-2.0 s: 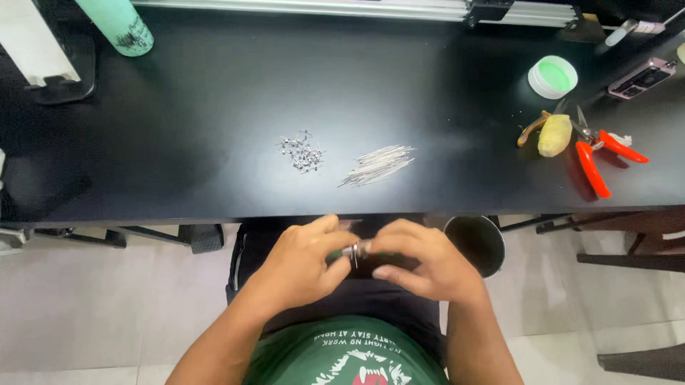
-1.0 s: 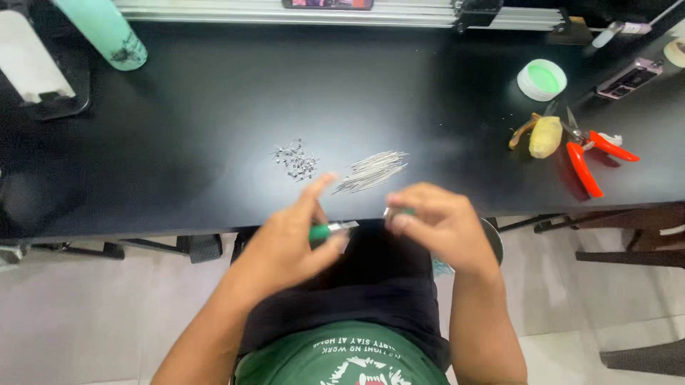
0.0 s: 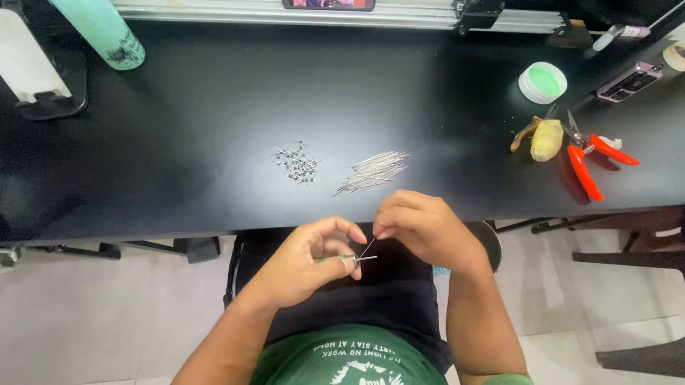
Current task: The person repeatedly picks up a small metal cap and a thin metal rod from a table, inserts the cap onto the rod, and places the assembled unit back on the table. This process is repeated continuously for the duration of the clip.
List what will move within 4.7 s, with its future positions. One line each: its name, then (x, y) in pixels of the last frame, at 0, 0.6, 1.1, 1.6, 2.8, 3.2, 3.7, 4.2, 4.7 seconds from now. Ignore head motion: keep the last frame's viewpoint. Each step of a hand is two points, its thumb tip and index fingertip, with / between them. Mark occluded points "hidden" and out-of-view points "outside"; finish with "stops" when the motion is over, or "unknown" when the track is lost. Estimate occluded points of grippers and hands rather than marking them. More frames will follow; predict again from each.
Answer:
green-handled mandrel tool with metal pin: (340, 260) (336, 252) (342, 265) (350, 256) (349, 260) (326, 229) (300, 227) (348, 262) (340, 249)
green-handled winding tool with metal socket: hidden (391, 244) (372, 263) (373, 253) (376, 259) (413, 210) (408, 220) (404, 230) (399, 241)
thin metal wire: (367, 247) (350, 242) (362, 254) (358, 264) (364, 259) (343, 224) hidden hidden hidden
thin metal wire: hidden hidden hidden hidden hidden hidden hidden (373, 255) (351, 223)
left hand: (352, 264)/(366, 241) (348, 261)/(349, 241) (356, 272)/(363, 257) (347, 259)/(352, 255) (349, 259)/(365, 229) (339, 241)/(335, 189) (327, 223)/(323, 200) (362, 269)/(377, 248) (352, 257)/(354, 239)
right hand: (376, 227)/(380, 230) (388, 252)/(386, 239) (384, 271)/(385, 274) (385, 241)/(372, 241) (381, 239)/(382, 277) (402, 224)/(395, 202) (382, 173)/(387, 177) (378, 239)/(382, 243) (397, 250)/(393, 233)

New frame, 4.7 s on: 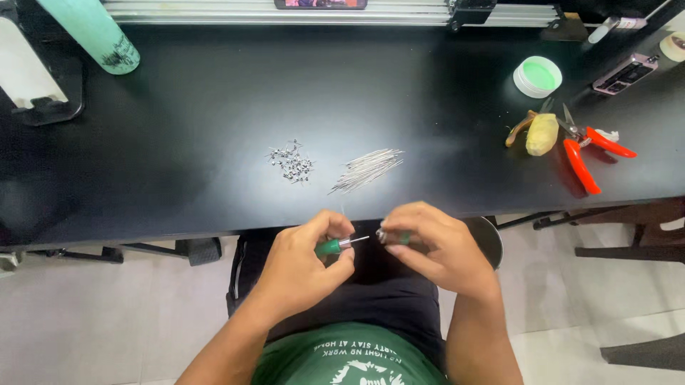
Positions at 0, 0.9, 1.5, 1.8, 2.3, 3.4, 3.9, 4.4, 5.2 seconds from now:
green-handled mandrel tool with metal pin: (334, 246) (347, 258) (341, 261) (345, 257) (339, 253) (340, 257) (339, 265) (335, 255) (341, 256)
green-handled winding tool with metal socket: (393, 236) (374, 255) (372, 258) (371, 252) (373, 247) hidden hidden (373, 247) (370, 253)
thin metal wire: (345, 219) (358, 260) (357, 266) (357, 258) (354, 250) hidden hidden hidden hidden
thin metal wire: hidden hidden hidden hidden hidden (369, 246) (365, 237) (348, 231) (356, 266)
left hand: (346, 253)/(348, 236) (348, 260)/(358, 251) (347, 264)/(365, 250) (343, 259)/(357, 252) (345, 261)/(356, 217) (355, 265)/(367, 246) (355, 270)/(365, 255) (348, 262)/(352, 242) (344, 257)/(355, 233)
right hand: (390, 245)/(386, 229) (380, 234)/(382, 257) (372, 264)/(368, 259) (374, 254)/(369, 245) (379, 247)/(367, 239) (373, 232)/(378, 237) (379, 237)/(371, 219) (384, 250)/(381, 249) (374, 253)/(366, 246)

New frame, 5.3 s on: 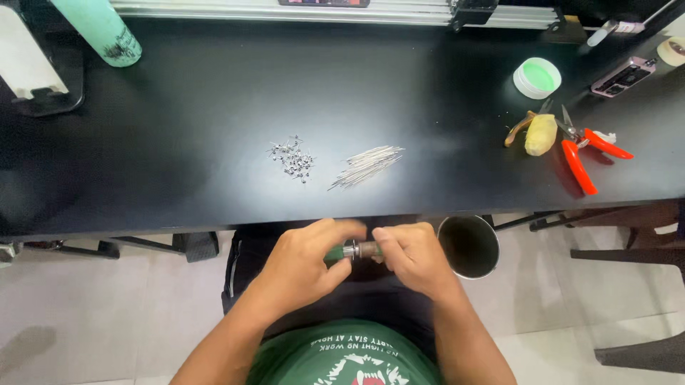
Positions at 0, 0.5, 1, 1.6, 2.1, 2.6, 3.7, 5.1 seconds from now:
green-handled mandrel tool with metal pin: (341, 251) (340, 249) (335, 250) (262, 183) (347, 232) (352, 255) (342, 255) (344, 255)
green-handled winding tool with metal socket: (368, 249) (366, 246) (370, 243) hidden hidden (410, 227) (375, 253) (370, 254)
thin metal wire: hidden hidden hidden hidden hidden (368, 248) (363, 273) (360, 254)
left hand: (347, 258)/(363, 236) (340, 252)/(354, 243) (342, 262)/(350, 206) (287, 173)/(269, 158) (345, 234)/(350, 223) (356, 261)/(371, 240) (356, 266)/(358, 242) (344, 254)/(363, 222)
right hand: (378, 231)/(382, 266) (372, 233)/(365, 242) (377, 247)/(365, 238) (372, 160)/(373, 159) (381, 169)/(380, 174) (375, 233)/(372, 226) (378, 257)/(380, 252) (376, 235)/(383, 269)

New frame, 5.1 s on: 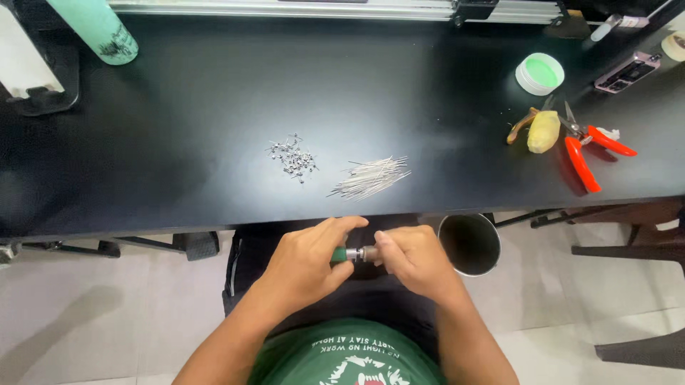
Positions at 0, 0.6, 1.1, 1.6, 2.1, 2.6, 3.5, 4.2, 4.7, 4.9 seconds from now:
green-handled mandrel tool with metal pin: (344, 255) (272, 178) (314, 237) (328, 242) (341, 261) (338, 247) (348, 252) (344, 250) (339, 249) (328, 228)
green-handled winding tool with metal socket: (370, 253) hidden hidden hidden hidden (390, 239) (374, 251) (371, 246) (371, 244) (408, 206)
thin metal wire: hidden hidden hidden hidden (371, 247) (352, 235) (355, 260) (357, 248) (353, 245) (347, 222)
left hand: (343, 254)/(363, 221) (293, 178)/(276, 154) (336, 235)/(341, 216) (350, 243)/(355, 229) (357, 269)/(374, 251) (352, 257)/(352, 236) (342, 251)/(356, 247) (346, 254)/(362, 241) (343, 258)/(354, 210) (338, 242)/(341, 184)
right hand: (376, 234)/(384, 269) (390, 189)/(385, 173) (379, 180)/(382, 171) (391, 168)/(389, 174) (379, 227)/(379, 234) (389, 247)/(386, 239) (373, 262)/(365, 251) (376, 227)/(388, 264) (377, 243)/(367, 238) (398, 219)/(391, 189)

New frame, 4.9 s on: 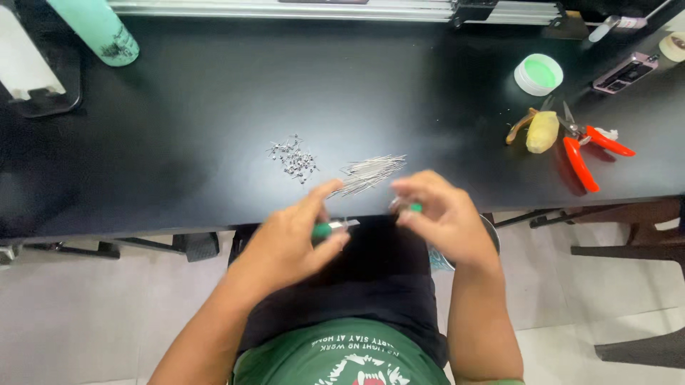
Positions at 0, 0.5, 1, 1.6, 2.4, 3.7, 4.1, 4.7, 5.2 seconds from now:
green-handled mandrel tool with metal pin: (327, 228) (291, 217) (341, 252) (336, 246) (345, 249) (344, 249) (336, 232) (297, 214) (350, 245)
green-handled winding tool with metal socket: (407, 206) hidden hidden (391, 229) (374, 247) (372, 248) (396, 215) hidden hidden
thin metal wire: hidden hidden (365, 241) (350, 218) (358, 233) (360, 249) (351, 229) hidden hidden
left hand: (337, 242)/(339, 184) (316, 216)/(313, 192) (352, 258)/(365, 233) (353, 251)/(354, 231) (358, 262)/(349, 232) (342, 249)/(360, 219) (347, 248)/(351, 191) (322, 210)/(323, 192) (354, 251)/(367, 234)
right hand: (396, 219)/(390, 189) (372, 174)/(375, 176) (374, 218)/(376, 226) (386, 238)/(383, 220) (382, 222)/(386, 260) (373, 229)/(380, 265) (393, 225)/(385, 208) (381, 168)/(379, 170) (378, 208)/(380, 213)

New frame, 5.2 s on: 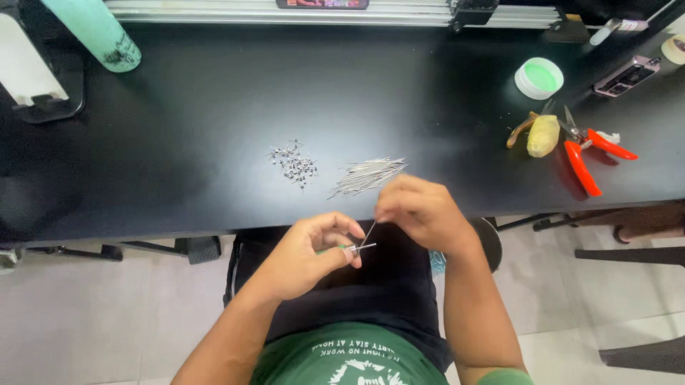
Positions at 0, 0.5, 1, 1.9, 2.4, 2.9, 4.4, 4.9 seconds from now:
green-handled mandrel tool with metal pin: (347, 249) (338, 250) (333, 249) (343, 251) (342, 251) (343, 253) (341, 257) (337, 250)
green-handled winding tool with metal socket: hidden (390, 219) (381, 238) (372, 249) (371, 249) (370, 251) hidden (389, 234)
thin metal wire: (368, 233) (356, 224) (348, 224) (358, 263) (358, 250) (360, 251) hidden hidden
thin metal wire: hidden hidden hidden hidden hidden hidden (364, 248) (353, 238)
left hand: (351, 255)/(364, 238) (353, 256)/(360, 234) (348, 255)/(353, 235) (347, 253)/(366, 225) (345, 255)/(362, 228) (343, 254)/(357, 218) (355, 262)/(370, 241) (354, 255)/(355, 232)
right hand: (375, 212)/(378, 217) (391, 228)/(375, 207) (388, 245)/(384, 247) (375, 253)/(370, 242) (377, 232)/(385, 263) (373, 233)/(378, 269) (373, 227)/(375, 235) (390, 242)/(379, 221)

